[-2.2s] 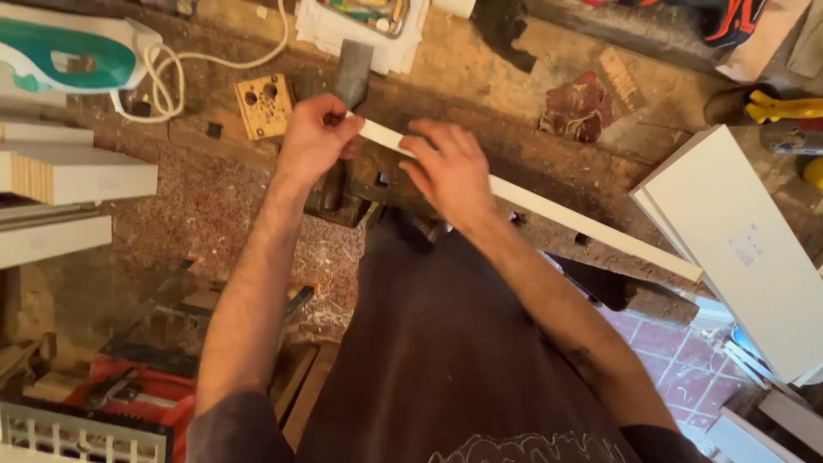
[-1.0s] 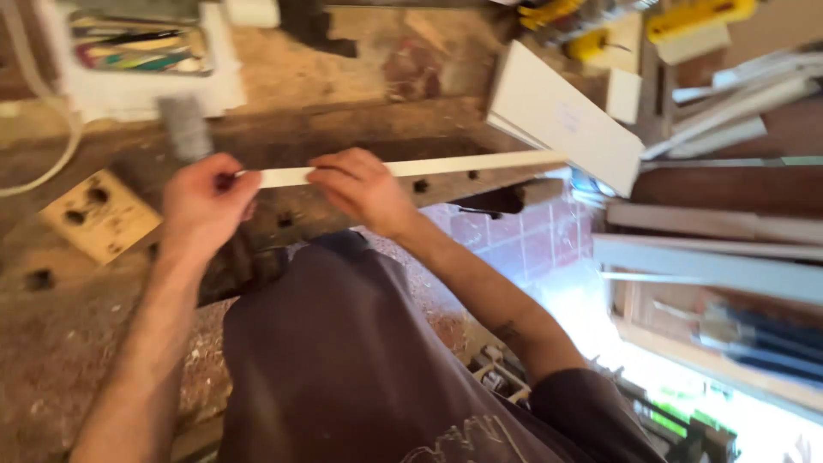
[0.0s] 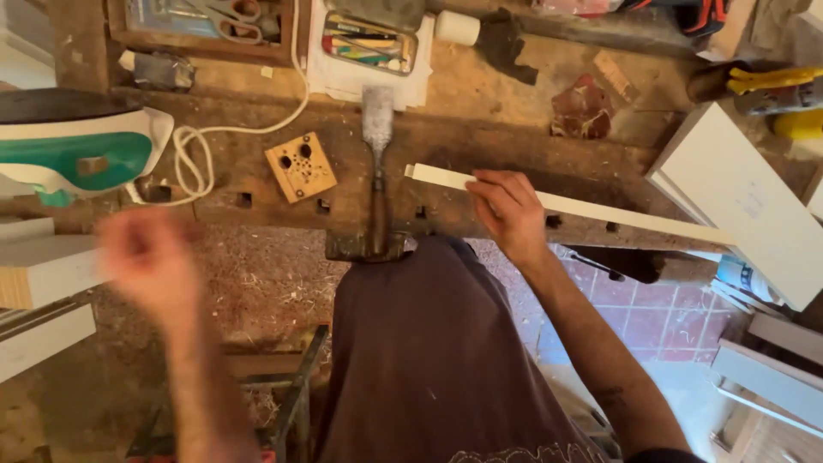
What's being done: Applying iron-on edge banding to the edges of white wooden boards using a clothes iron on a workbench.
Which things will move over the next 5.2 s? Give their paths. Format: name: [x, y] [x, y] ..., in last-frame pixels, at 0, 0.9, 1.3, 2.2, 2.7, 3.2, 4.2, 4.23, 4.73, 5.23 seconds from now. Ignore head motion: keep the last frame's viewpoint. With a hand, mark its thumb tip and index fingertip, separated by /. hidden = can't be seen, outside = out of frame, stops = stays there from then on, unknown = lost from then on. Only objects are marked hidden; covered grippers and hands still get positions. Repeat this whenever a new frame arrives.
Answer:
green and white clothes iron: [80, 148] [191, 98] [341, 172] [438, 169] [523, 183] [607, 202] [684, 220] [684, 220] [712, 228] [701, 224]
long white wooden board: [568, 208] [591, 220] [601, 221] [613, 219] [652, 225] [711, 238] [748, 250] [744, 250] hidden hidden
white edge banding strip: [568, 206] [591, 218] [601, 220] [607, 219] [651, 228] [709, 240] [752, 251] [748, 251] hidden hidden
left hand: [156, 211]/[166, 223] [204, 138]/[145, 98] [399, 202]/[393, 168] [494, 213]/[500, 181] [580, 231]/[595, 199] [665, 249]/[683, 220] [741, 266]/[765, 243] [742, 267]/[766, 243] [783, 262]/[799, 249] [765, 263]/[794, 240]
right hand: [474, 190]/[469, 185] [485, 200]/[480, 196] [487, 201]/[482, 199] [593, 228]/[601, 221] [693, 241]/[696, 241] [742, 253]/[742, 253] [750, 258]/[763, 241] [746, 257]/[758, 241] [693, 248]/[703, 237] [697, 252]/[707, 243]

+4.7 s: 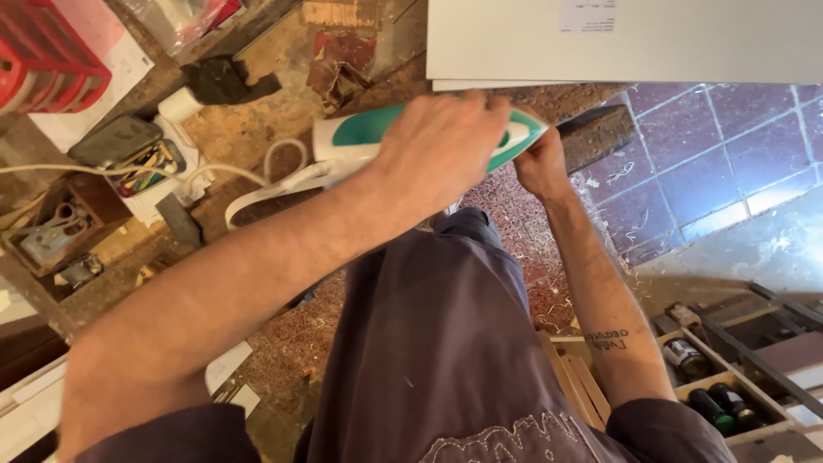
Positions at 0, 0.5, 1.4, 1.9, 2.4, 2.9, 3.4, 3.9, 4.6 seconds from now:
green and white clothes iron: [424, 139] [429, 135] [171, 253] [113, 288] [64, 319] [21, 345] [73, 303] [154, 257] [83, 268]
long white wooden board: hidden hidden [355, 194] [248, 264] [243, 254] [234, 256] [262, 235] [318, 208] [353, 195]
white edge banding strip: hidden hidden [354, 192] [247, 263] [233, 259] [215, 264] [237, 247] [290, 221] [286, 221]
left hand: [482, 144]/[496, 112] [492, 146]/[507, 94] [199, 254]/[199, 217] unknown
right hand: [495, 140]/[494, 121] [499, 143]/[498, 128] [479, 153]/[487, 124] [222, 296]/[208, 260] [205, 278]/[189, 262] [193, 280]/[182, 261] [252, 255]/[249, 218] [322, 207]/[331, 191] [454, 166]/[499, 114]

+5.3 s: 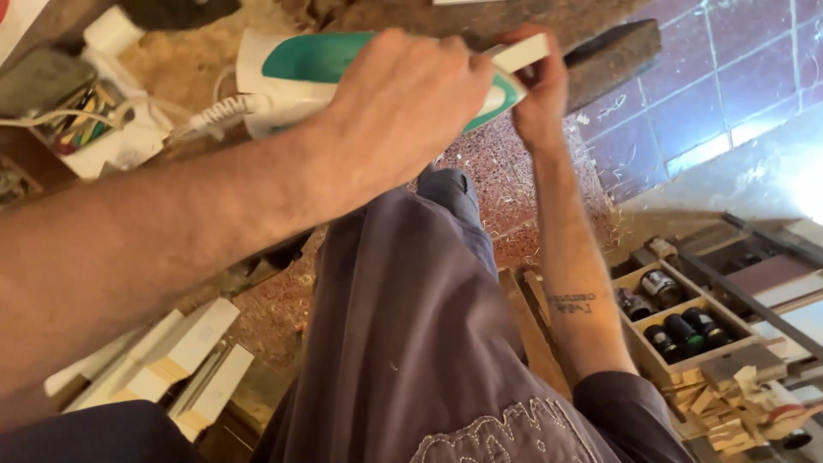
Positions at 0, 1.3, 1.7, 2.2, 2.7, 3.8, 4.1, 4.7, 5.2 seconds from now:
green and white clothes iron: [373, 84] [114, 250] [56, 275] [53, 269] [48, 272] [41, 270] [44, 285] [62, 264] [136, 203]
long white wooden board: [512, 57] [377, 120] [375, 122] [376, 118] [372, 119] [382, 108] [360, 117] [345, 126] [380, 116]
white edge banding strip: [514, 55] [331, 150] [302, 167] [298, 164] [291, 168] [306, 153] [327, 139] [314, 147] [378, 120]
left hand: [438, 101]/[468, 66] [194, 264]/[177, 218] [126, 282]/[112, 235] [116, 285]/[109, 241] [110, 279]/[105, 246] [101, 273]/[102, 242] [117, 289]/[98, 250] [131, 276]/[106, 249] [201, 232]/[190, 205]
right hand: [489, 69]/[510, 39] [482, 69]/[501, 47] [472, 75]/[492, 63] [482, 72]/[495, 53] [475, 74]/[493, 57] [482, 66]/[504, 47] [511, 43]/[529, 13] [498, 60]/[509, 35] [513, 58]/[525, 33]

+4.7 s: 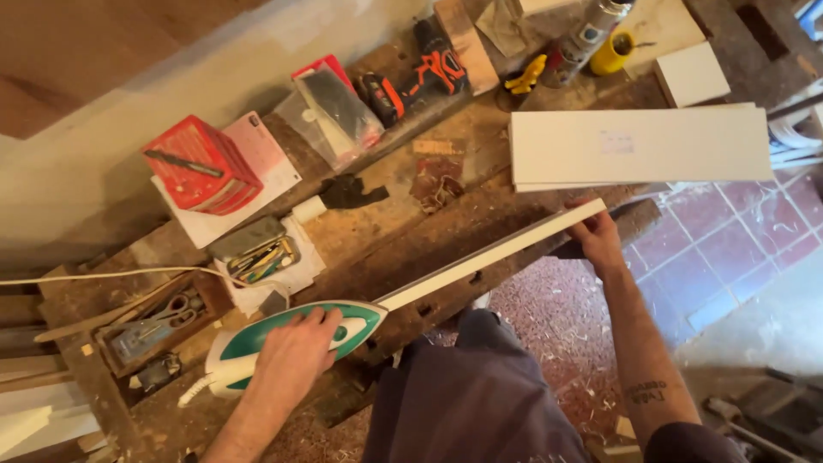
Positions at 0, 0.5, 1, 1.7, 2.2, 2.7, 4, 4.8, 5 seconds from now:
green and white clothes iron: [293, 341] [349, 299] [505, 223] [559, 218] hidden hidden outside outside outside
long white wooden board: [457, 268] [490, 257] [486, 270] [503, 263] [536, 232] [450, 279] [417, 336] [411, 312] [421, 306]
white edge banding strip: [457, 271] [490, 258] [483, 267] [495, 258] [533, 225] [450, 277] [414, 323] [410, 311] [420, 305]
left hand: [329, 357]/[328, 330] [398, 317]/[401, 295] [564, 240]/[569, 216] [609, 231]/[614, 202] unknown
right hand: [568, 223]/[572, 210] [575, 222]/[579, 209] [577, 223]/[586, 206] [568, 225]/[574, 209] [570, 226]/[600, 197] [480, 273]/[488, 238] [368, 349]/[366, 314] [397, 329]/[385, 294] [427, 325]/[433, 281]

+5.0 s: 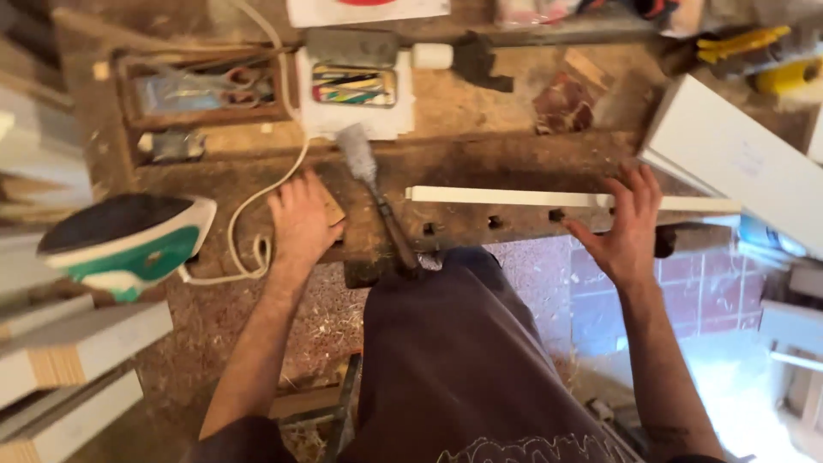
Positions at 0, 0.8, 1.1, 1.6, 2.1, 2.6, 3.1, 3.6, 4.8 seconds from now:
long white wooden board: [572, 201] [615, 193] [640, 199] [647, 202] [643, 201] [607, 202] [566, 220] [618, 224] [599, 216]
white edge banding strip: [572, 199] [615, 197] [640, 205] [646, 207] [645, 205] [608, 207] [566, 223] [618, 225] [597, 220]
small wooden block with holes: [321, 206] [422, 203] [547, 213] [762, 226] [617, 217] [443, 207] [768, 238] [686, 239] [402, 221]
left hand: [352, 227]/[310, 169] [441, 241]/[453, 161] [558, 243]/[585, 174] [743, 237]/[794, 189] [438, 210]/[439, 204] [442, 247]/[454, 171] [745, 240]/[771, 203] [653, 248]/[692, 191] [490, 178]/[478, 145]
right hand: [566, 221]/[606, 181] [683, 221]/[743, 195] [680, 211]/[703, 201] [690, 204]/[711, 195] [698, 205]/[710, 202] [683, 216]/[698, 209] [661, 223]/[658, 217] [678, 217]/[694, 203] [786, 196]/[788, 186]

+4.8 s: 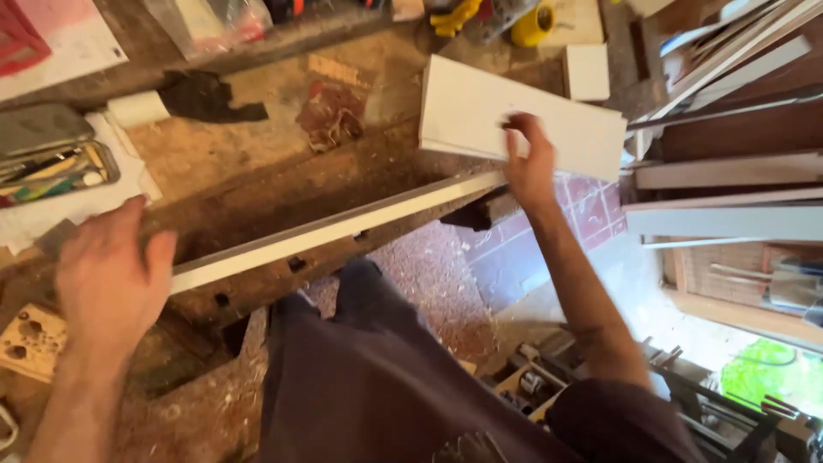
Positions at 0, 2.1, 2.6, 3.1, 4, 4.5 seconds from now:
long white wooden board: [337, 226] [385, 184] [391, 177] [382, 186] [336, 224] [343, 222]
white edge banding strip: [337, 231] [404, 195] [407, 187] [388, 194] [337, 227] [344, 222]
right hand: [509, 143]/[509, 132] [436, 191]/[423, 155] [430, 178]/[422, 146] [433, 203]/[414, 133] [411, 214]/[407, 180] [408, 212]/[402, 153]

